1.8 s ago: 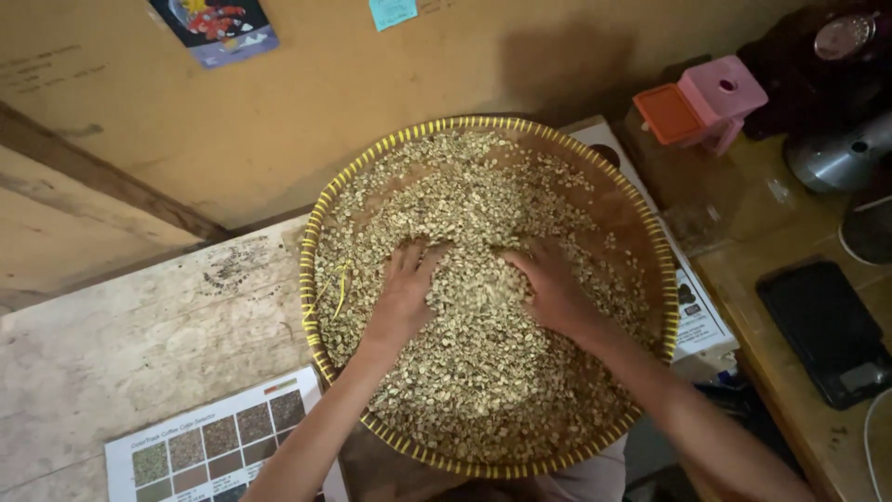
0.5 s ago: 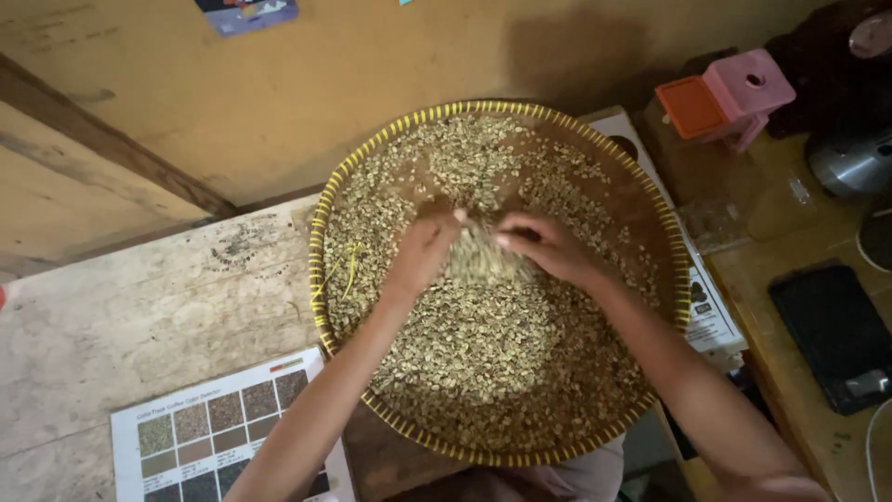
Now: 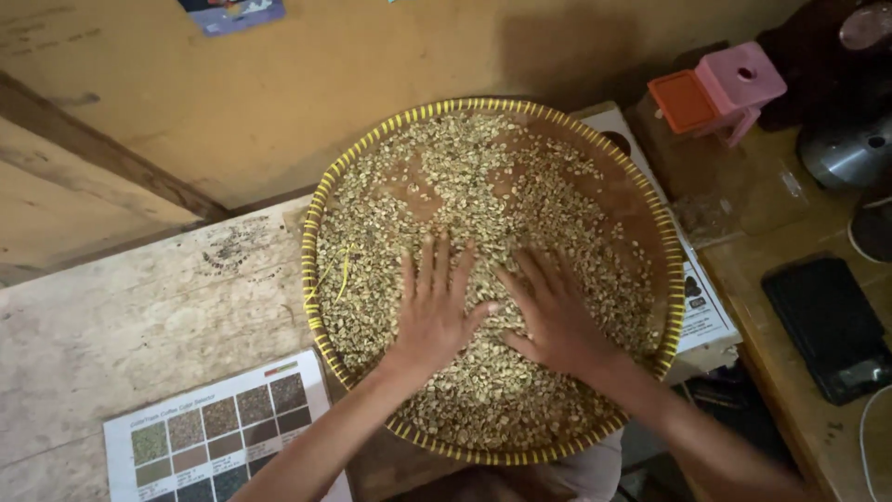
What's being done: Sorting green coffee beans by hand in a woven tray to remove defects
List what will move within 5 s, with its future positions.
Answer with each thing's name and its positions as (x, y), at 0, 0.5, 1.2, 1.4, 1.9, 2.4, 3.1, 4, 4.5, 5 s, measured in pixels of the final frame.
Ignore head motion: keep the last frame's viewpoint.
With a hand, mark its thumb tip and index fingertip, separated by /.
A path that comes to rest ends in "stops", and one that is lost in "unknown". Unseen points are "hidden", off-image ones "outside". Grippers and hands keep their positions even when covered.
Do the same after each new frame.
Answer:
left hand: (500, 303)/(470, 241) (426, 258)/(421, 208) (492, 250)/(484, 232) (502, 352)/(500, 287) (465, 267)/(436, 223) (443, 286)/(457, 253) (474, 262)/(504, 273) (442, 313)/(452, 244) (457, 225)/(438, 170) (461, 304)/(485, 265)
right hand: (499, 330)/(489, 267) (519, 258)/(500, 223) (527, 321)/(524, 254) (545, 286)/(531, 218) (513, 264)/(517, 213) (545, 293)/(508, 264) (538, 239)/(533, 201) (479, 346)/(474, 267) (488, 257)/(481, 173) (530, 274)/(496, 252)

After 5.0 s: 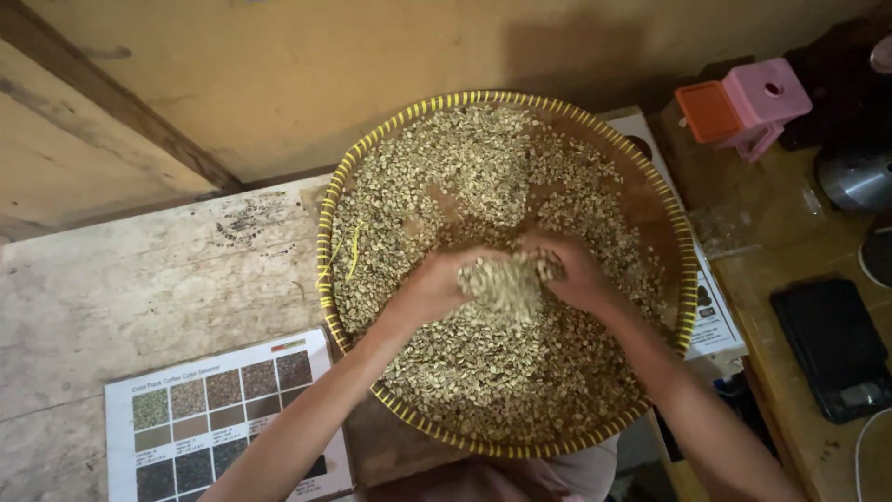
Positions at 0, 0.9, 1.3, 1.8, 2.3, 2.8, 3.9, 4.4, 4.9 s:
left hand: (480, 297)/(509, 260) (473, 230)/(437, 181) (539, 276)/(529, 232) (510, 345)/(508, 263) (458, 298)/(483, 232) (485, 428)/(494, 302) (446, 265)/(487, 233) (444, 227)/(433, 193) (529, 337)/(528, 281)
right hand: (549, 273)/(517, 248) (516, 276)/(536, 208) (515, 363)/(533, 278) (530, 323)/(545, 249) (522, 288)/(515, 234) (539, 429)/(532, 308) (547, 231)/(527, 225) (456, 303)/(452, 233) (521, 331)/(527, 260)

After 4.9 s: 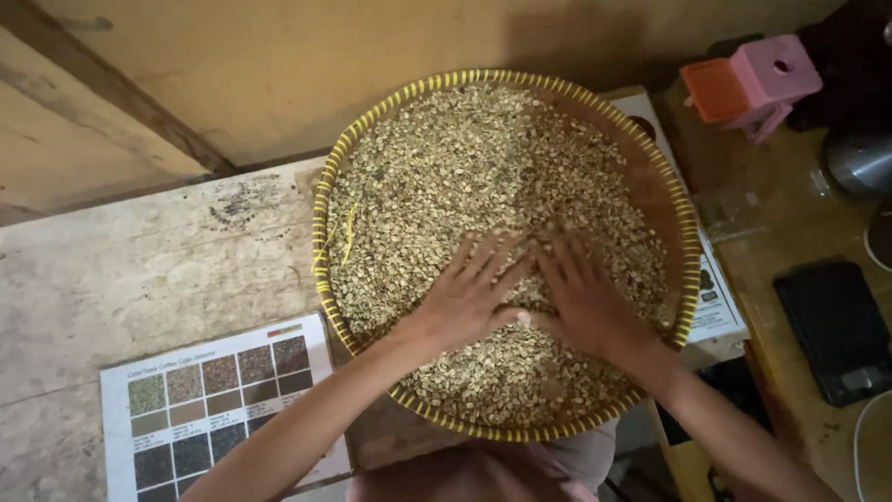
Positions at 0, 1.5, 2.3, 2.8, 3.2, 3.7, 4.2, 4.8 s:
green coffee beans: (491, 257) (500, 267) (499, 264) (502, 257) (503, 245) stops
left hand: (530, 318)/(530, 261) (499, 347)/(489, 281) (460, 235)/(462, 223) (471, 229)/(466, 222) (472, 231)/(470, 223) (467, 237)/(469, 228) (470, 241)/(468, 231) (449, 232)/(466, 221)
right hand: (523, 313)/(529, 240) (546, 328)/(532, 306) (511, 253)/(506, 247) (502, 252)/(497, 242) (508, 228)/(503, 222) (501, 260)/(500, 257) (494, 263)/(497, 254) (528, 208)/(518, 228)

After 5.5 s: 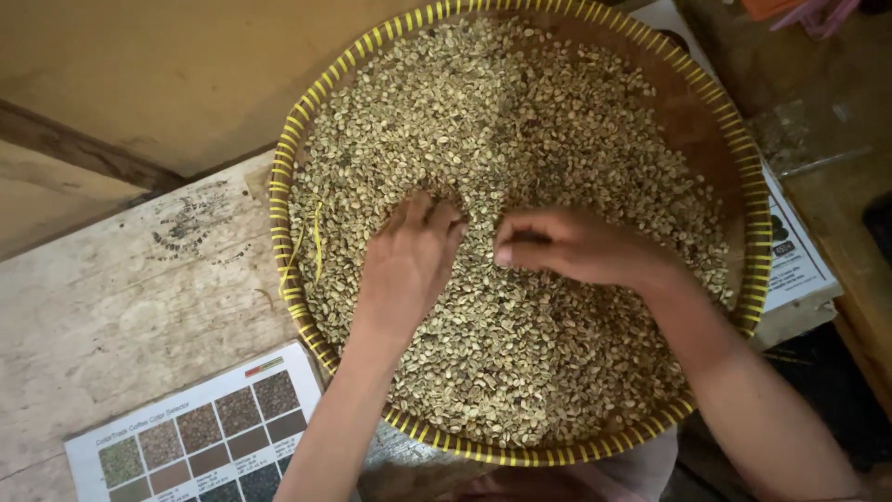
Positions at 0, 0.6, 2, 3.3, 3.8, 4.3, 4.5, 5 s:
left hand: (459, 224)/(456, 219) (454, 237)/(457, 226) (444, 247)/(473, 256) (487, 307)/(495, 297) (458, 276)/(482, 273) (497, 325)/(491, 308) (500, 329)/(488, 315) (487, 317)/(489, 309)
right hand: (502, 251)/(493, 259) (486, 285)/(464, 287) (500, 251)/(476, 260) (517, 197)/(483, 207) (518, 297)/(505, 306) (517, 280)/(511, 286) (530, 323)/(523, 324) (519, 301)/(512, 300)

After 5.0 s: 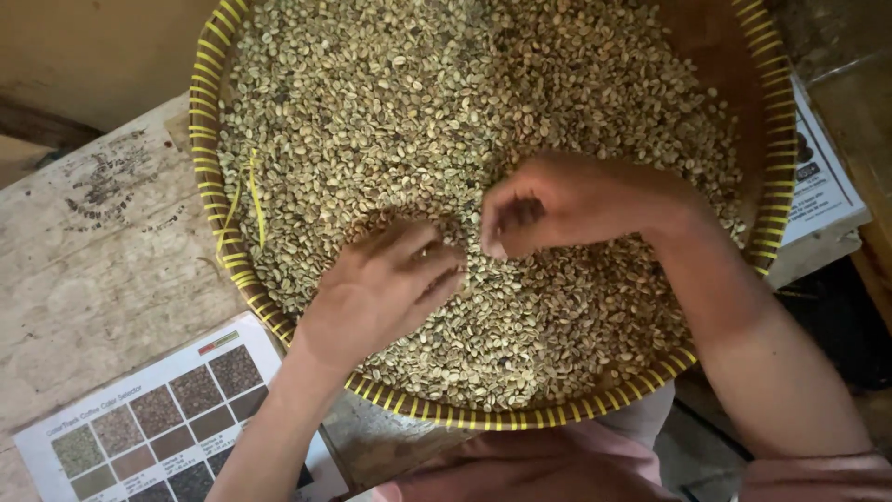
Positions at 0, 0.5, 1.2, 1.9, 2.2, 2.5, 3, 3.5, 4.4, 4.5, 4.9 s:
left hand: (459, 276)/(462, 266) (425, 247)/(434, 244) (393, 233)/(418, 224) (387, 229)/(410, 203) (375, 220)/(397, 169) (402, 242)/(444, 225) (429, 244)/(439, 234) (398, 224)/(417, 203) (393, 236)/(410, 217) (391, 233)/(408, 216) (387, 231)/(417, 207)
right hand: (496, 255)/(489, 254) (477, 215)/(462, 211) (476, 234)/(459, 226) (483, 225)/(434, 172) (496, 278)/(471, 289) (472, 199)/(458, 190) (497, 290)/(500, 293) (471, 182)/(456, 179) (456, 248)/(438, 237) (452, 253)/(434, 238) (474, 190)/(489, 221)

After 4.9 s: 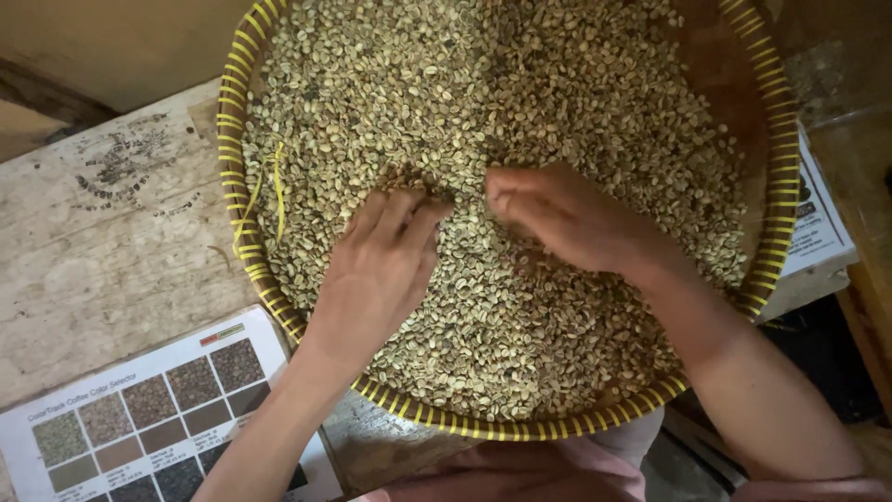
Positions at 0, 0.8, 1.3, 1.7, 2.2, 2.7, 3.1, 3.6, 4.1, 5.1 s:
green coffee beans: (491, 187) (490, 189) (488, 191) (492, 189) (509, 189) (502, 187) (498, 192) (503, 191) stops
left hand: (415, 234)/(448, 213) (377, 233)/(426, 186) (387, 230)/(437, 184) (410, 233)/(457, 202) (485, 276)/(493, 266) (476, 267)/(472, 263) (471, 269)/(468, 256) (469, 258)/(488, 230) (451, 251)/(471, 236) (418, 227)/(441, 214)
right hand: (504, 201)/(515, 232) (494, 189)/(466, 156) (498, 201)/(490, 196) (548, 124)/(566, 122) (515, 231)/(515, 228) (520, 272)/(496, 256) (508, 270)/(497, 266) (517, 207)/(514, 207) (520, 205)/(503, 205) (477, 237)/(495, 214)

